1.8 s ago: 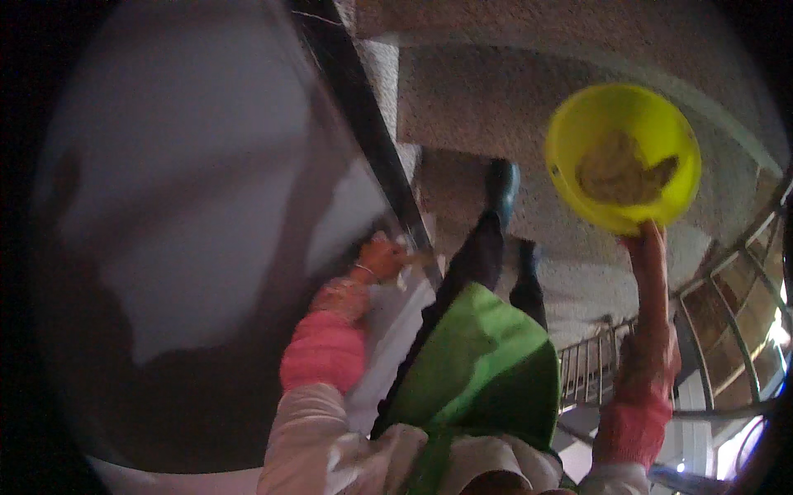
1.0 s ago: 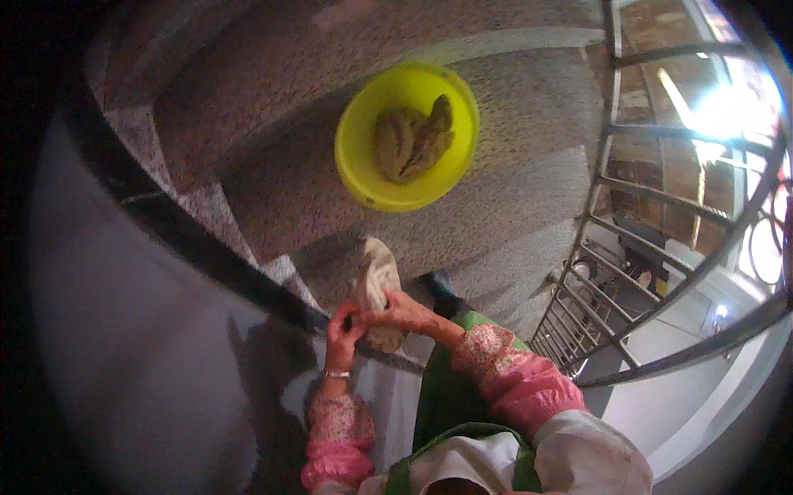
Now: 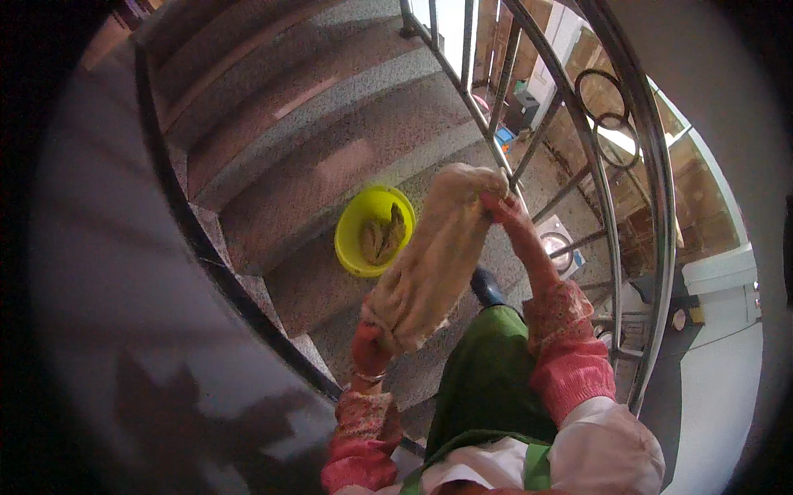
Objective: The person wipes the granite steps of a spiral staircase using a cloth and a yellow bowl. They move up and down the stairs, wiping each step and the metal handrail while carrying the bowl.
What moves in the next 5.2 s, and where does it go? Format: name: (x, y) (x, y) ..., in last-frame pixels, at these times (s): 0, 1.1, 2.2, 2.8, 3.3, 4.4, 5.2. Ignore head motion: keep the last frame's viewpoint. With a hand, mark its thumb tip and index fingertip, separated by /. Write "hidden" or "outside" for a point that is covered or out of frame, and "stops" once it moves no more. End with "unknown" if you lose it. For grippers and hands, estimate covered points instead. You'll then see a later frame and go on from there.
beige wiping cloth: (434, 254) (488, 181) (505, 171) (496, 156) (504, 175) (511, 257) (518, 245)
left hand: (386, 332)/(385, 292) (442, 254)/(442, 242) (436, 248)/(435, 236) (432, 250)/(432, 239) (428, 252)/(429, 242) (428, 232)/(429, 225) (419, 230)/(422, 224)
right hand: (489, 196)/(477, 197) (473, 175)/(480, 172) (478, 174)/(481, 164) (490, 169)/(495, 160) (497, 187)/(500, 183) (496, 279)/(501, 268) (509, 259)/(516, 257)

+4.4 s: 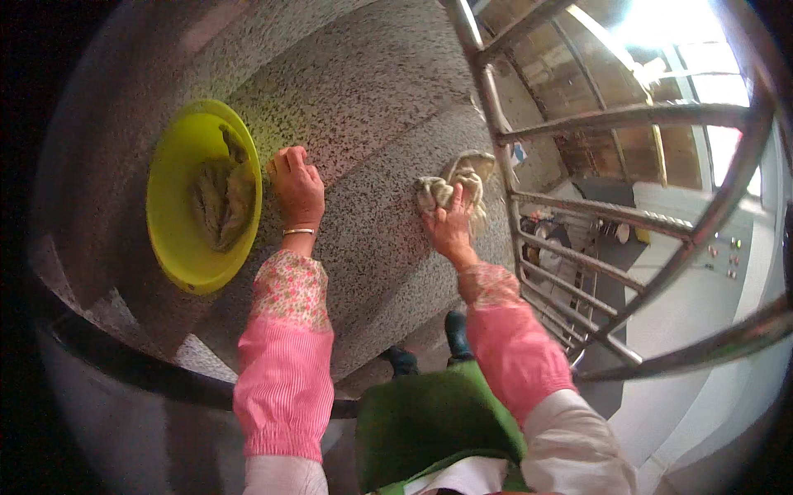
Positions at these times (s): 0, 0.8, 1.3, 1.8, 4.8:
beige wiping cloth: (456, 183) (467, 161) (478, 136) (464, 122) (466, 259)
left hand: (305, 163)/(304, 151) (287, 161)/(290, 152) (293, 161)/(296, 152) (292, 163)/(299, 150) (233, 150)/(227, 138)
right hand: (431, 218)/(440, 200) (451, 183)/(464, 180) (465, 151)/(471, 145) (442, 144)/(451, 130) (463, 253)/(468, 251)

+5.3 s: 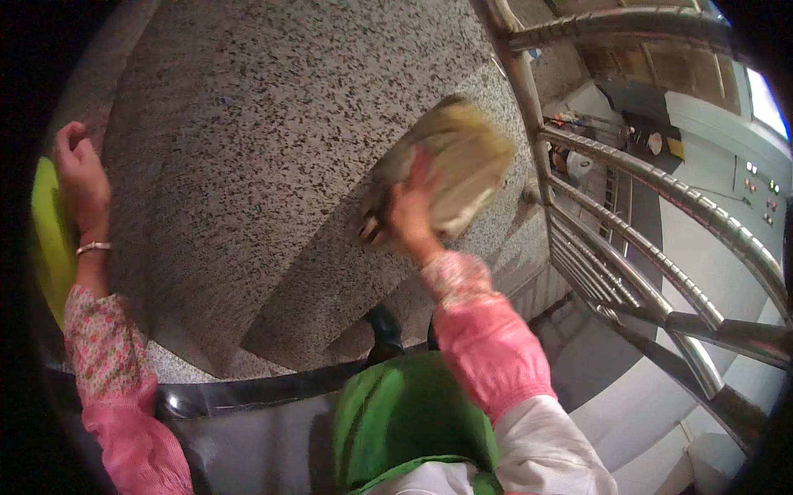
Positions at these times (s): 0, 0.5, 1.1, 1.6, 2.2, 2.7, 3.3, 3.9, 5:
beige wiping cloth: (444, 167) (454, 125) (306, 296) (265, 421) (137, 435) (98, 338) (120, 335) (102, 376) (94, 432)
left hand: (81, 138)/(79, 125) (76, 147)/(73, 135) (317, 388)/(310, 383) (266, 428)/(270, 394) (132, 441)/(125, 419) (81, 323)/(69, 323) (85, 313)/(78, 307) (95, 376)/(81, 369) unknown
right hand: (393, 188)/(397, 174) (471, 117)/(482, 113) (297, 321)/(297, 311) (262, 442)/(257, 429) (219, 405)/(223, 397) (236, 423)/(241, 415) (218, 416)/(222, 412) (191, 410)/(197, 405) (194, 407)/(200, 404)

